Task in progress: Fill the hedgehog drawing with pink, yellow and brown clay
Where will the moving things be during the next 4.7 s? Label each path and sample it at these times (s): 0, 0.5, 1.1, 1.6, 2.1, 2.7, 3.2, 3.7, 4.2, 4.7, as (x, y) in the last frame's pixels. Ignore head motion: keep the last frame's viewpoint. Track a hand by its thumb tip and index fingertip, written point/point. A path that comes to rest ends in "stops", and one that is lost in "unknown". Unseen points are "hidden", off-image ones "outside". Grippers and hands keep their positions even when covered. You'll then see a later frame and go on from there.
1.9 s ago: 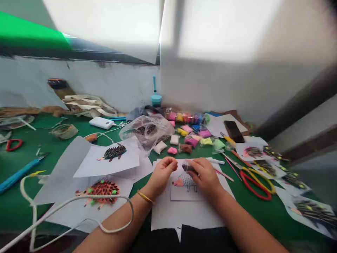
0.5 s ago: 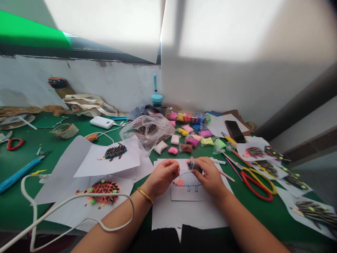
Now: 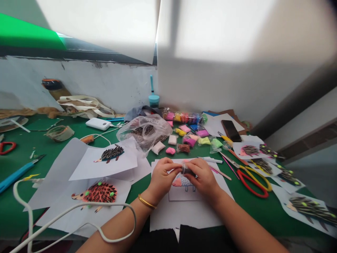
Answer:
black clay packet: (187, 170) (187, 169) (197, 150) (201, 152) stops
left hand: (181, 169)/(183, 166) (177, 166)/(178, 167) (175, 162)/(175, 164) (178, 167)/(181, 174) (178, 170)/(179, 165) (178, 198)/(180, 166) (178, 198)/(179, 165) (172, 193)/(175, 179) (173, 196)/(174, 181) (173, 195)/(174, 177)
right hand: (185, 174)/(183, 166) (186, 172)/(184, 165) (202, 152)/(198, 145) (181, 170)/(178, 167) (194, 165)/(194, 168) (181, 189)/(179, 190) (187, 199)/(183, 195) stops

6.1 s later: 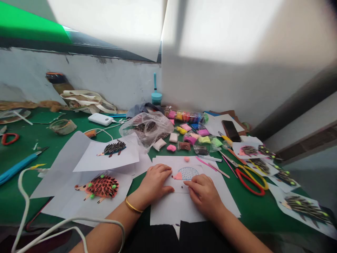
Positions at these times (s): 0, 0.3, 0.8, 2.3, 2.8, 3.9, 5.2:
tiny black clay bit: (182, 187) (182, 187) (179, 174) stops
right hand: (191, 186)/(184, 183) (183, 187)/(182, 189) (180, 172)/(179, 174) (184, 178)/(178, 177) (184, 178)/(178, 178) (191, 173)/(185, 170) (205, 169)/(199, 160)

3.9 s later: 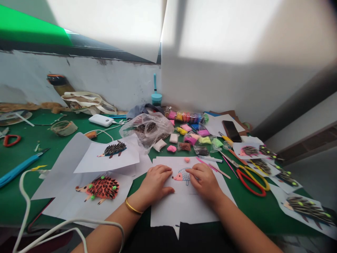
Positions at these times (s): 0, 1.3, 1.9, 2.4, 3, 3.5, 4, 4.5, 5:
card with blue hedgehog outline: (184, 179) (184, 179) (192, 175) (191, 177) (186, 178) stops
peach-pink clay lump: (187, 160) (187, 160) (187, 160) (187, 160) (187, 160) (187, 160) (187, 160) (181, 161) (181, 164)
left hand: (173, 192)/(174, 173) (172, 190)/(173, 171) (172, 190)/(174, 168) (172, 191)/(174, 168) (173, 192)/(174, 169) (173, 192)/(174, 169) (171, 162)/(169, 166) (182, 163)/(180, 157) (181, 163)/(182, 167)
right hand: (191, 174)/(185, 171) (205, 170)/(199, 160) (208, 169)/(201, 159) (208, 169)/(201, 159) (187, 186)/(180, 182) (198, 171)/(191, 164) (192, 158)/(190, 158) (184, 162)/(182, 160) (182, 166)/(179, 164)

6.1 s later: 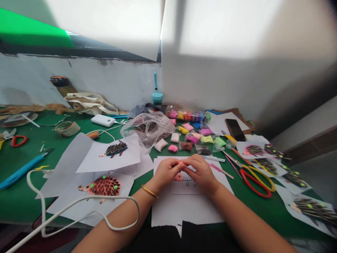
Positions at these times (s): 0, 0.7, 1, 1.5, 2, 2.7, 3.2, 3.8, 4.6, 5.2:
left hand: (185, 165)/(185, 169) (184, 165)/(184, 160) (184, 162)/(183, 163) (185, 164)/(185, 165) (186, 165)/(186, 166) (187, 167)/(189, 161) (185, 164)/(186, 162) (180, 160)/(185, 159) (185, 163)/(184, 165) (185, 163)/(185, 165)
right hand: (182, 167)/(180, 163) (184, 164)/(182, 165) (182, 168)/(180, 162) (181, 168)/(180, 166) (183, 169)/(180, 166) (185, 166)/(184, 171) (186, 163)/(185, 165) (185, 164)/(182, 168) stops

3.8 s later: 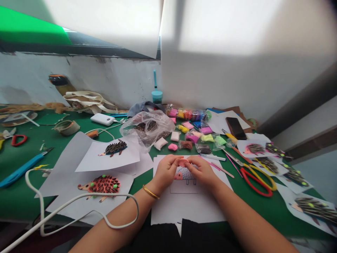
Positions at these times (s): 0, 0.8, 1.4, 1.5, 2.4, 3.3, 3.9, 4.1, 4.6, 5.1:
left hand: (180, 159)/(185, 158) (185, 162)/(184, 164) (185, 162)/(184, 163) (185, 163)/(185, 162) (182, 162)/(186, 162) (183, 161)/(182, 162) (187, 165)/(186, 164) (183, 162)/(183, 165) (181, 162)/(182, 165) (184, 163)/(184, 164)

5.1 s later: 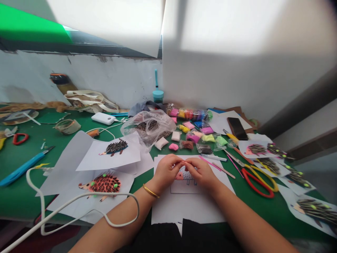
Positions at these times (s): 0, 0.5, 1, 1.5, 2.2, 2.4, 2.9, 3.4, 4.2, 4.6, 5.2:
peach-pink clay lump: (184, 162) (183, 164) (194, 156) (195, 159) stops
small pinch of peach-pink clay: hidden hidden (181, 158) (180, 163) (183, 162) (184, 163) (180, 174) hidden hidden (178, 188) hidden
left hand: (185, 163)/(185, 164) (184, 164)/(181, 171) (180, 160)/(184, 157) (183, 164)/(181, 164) (183, 165)/(184, 163) (183, 165)/(185, 164) (176, 183)/(180, 179) (173, 198)/(180, 187) stops
right hand: (186, 164)/(182, 167) (186, 166)/(184, 168) (195, 156)/(193, 154) (197, 161)/(194, 161) (205, 170)/(198, 165) (203, 175)/(197, 171) (202, 180)/(197, 177) (188, 190)/(181, 182) (185, 196)/(180, 186) (183, 193)/(179, 183) (186, 185)/(180, 179)

